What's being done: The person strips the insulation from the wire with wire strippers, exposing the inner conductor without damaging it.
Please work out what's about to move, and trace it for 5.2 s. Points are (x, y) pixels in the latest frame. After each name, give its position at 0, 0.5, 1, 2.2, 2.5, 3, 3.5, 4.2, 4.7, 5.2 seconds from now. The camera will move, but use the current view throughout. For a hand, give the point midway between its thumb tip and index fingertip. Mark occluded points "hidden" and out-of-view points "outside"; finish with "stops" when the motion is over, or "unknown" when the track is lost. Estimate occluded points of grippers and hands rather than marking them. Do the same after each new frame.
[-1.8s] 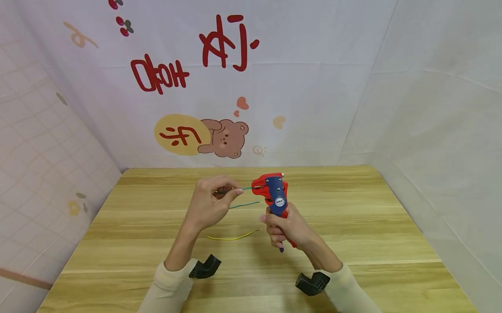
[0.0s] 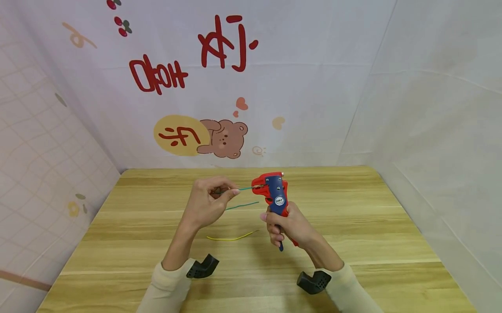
red and blue wire stripper: (279, 203) (303, 185) (305, 184) (316, 183) (317, 182) (319, 184) (320, 184) (318, 186) (314, 188) (313, 189)
green wire: (241, 189) (213, 174) (226, 180) (232, 193) (232, 198) (230, 207) (234, 211) (234, 215) stops
left hand: (238, 193) (212, 180) (227, 186) (235, 197) (234, 199) (232, 207) (234, 215) (236, 214) (239, 207) (241, 208)
right hand: (266, 222) (288, 201) (289, 196) (302, 194) (303, 193) (305, 194) (306, 193) (304, 196) (302, 198) (300, 200)

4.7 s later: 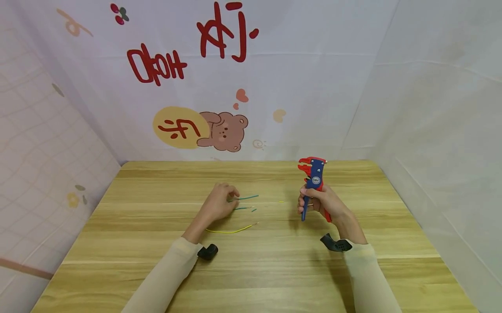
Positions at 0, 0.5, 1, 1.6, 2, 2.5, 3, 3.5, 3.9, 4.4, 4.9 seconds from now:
red and blue wire stripper: (315, 183) (314, 183) (313, 184) (310, 185) (307, 185) (306, 185) (302, 186) (303, 186) (301, 187) (295, 189) (294, 189)
green wire: (239, 198) (240, 201) (237, 199) (234, 197) (235, 194) (240, 191) (240, 189) (242, 184) (243, 182) stops
left hand: (238, 202) (241, 203) (237, 201) (233, 198) (236, 194) (241, 193) (242, 190) (243, 186) (244, 184) (244, 183) (249, 183)
right hand: (302, 192) (301, 194) (300, 194) (297, 197) (296, 198) (295, 199) (293, 200) (290, 202) (287, 205) (285, 208) (283, 207)

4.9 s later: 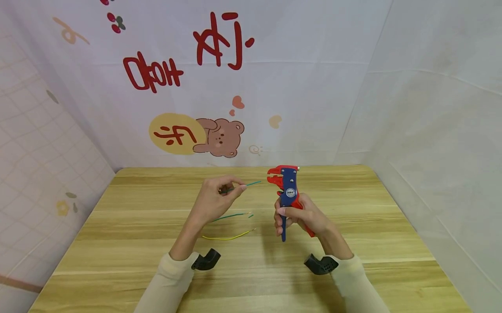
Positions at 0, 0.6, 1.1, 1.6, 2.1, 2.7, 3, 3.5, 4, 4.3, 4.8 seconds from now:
red and blue wire stripper: (290, 195) (289, 195) (286, 197) (283, 202) (281, 204) stops
right hand: (280, 213) (275, 211) (272, 215) (268, 220) (267, 222) (266, 222) (267, 223) (265, 224) (264, 224) (265, 224) (272, 219)

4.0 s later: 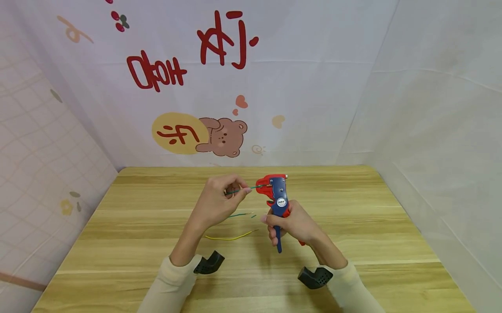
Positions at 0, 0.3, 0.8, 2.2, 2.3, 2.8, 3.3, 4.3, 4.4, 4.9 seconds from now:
red and blue wire stripper: (281, 204) (281, 205) (280, 204) (281, 207) (281, 207) (281, 208) (283, 203) (289, 200) (312, 188) (305, 192)
green wire: (250, 188) (251, 188) (249, 188) (251, 189) (251, 189) (251, 187) (251, 187) (233, 184) (207, 177) (215, 179)
left hand: (248, 193) (249, 192) (247, 192) (249, 193) (249, 193) (250, 192) (250, 191) (230, 187) (213, 182) (218, 182)
right hand: (266, 225) (267, 226) (274, 220) (265, 226) (265, 227) (263, 226) (267, 222) (277, 215) (289, 206) (287, 206)

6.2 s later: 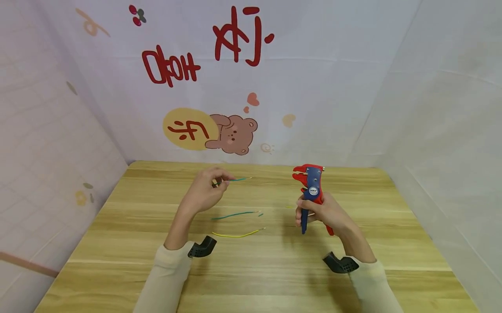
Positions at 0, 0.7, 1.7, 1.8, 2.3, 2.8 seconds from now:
red and blue wire stripper: (313, 194) (316, 199) (330, 211) (330, 212) (327, 221) hidden
green wire: (230, 181) (231, 183) (231, 193) (231, 195) (231, 198) hidden
left hand: (231, 183) (231, 185) (232, 196) (232, 197) (232, 201) unknown
right hand: (299, 205) (302, 211) (316, 221) (318, 222) (320, 232) unknown

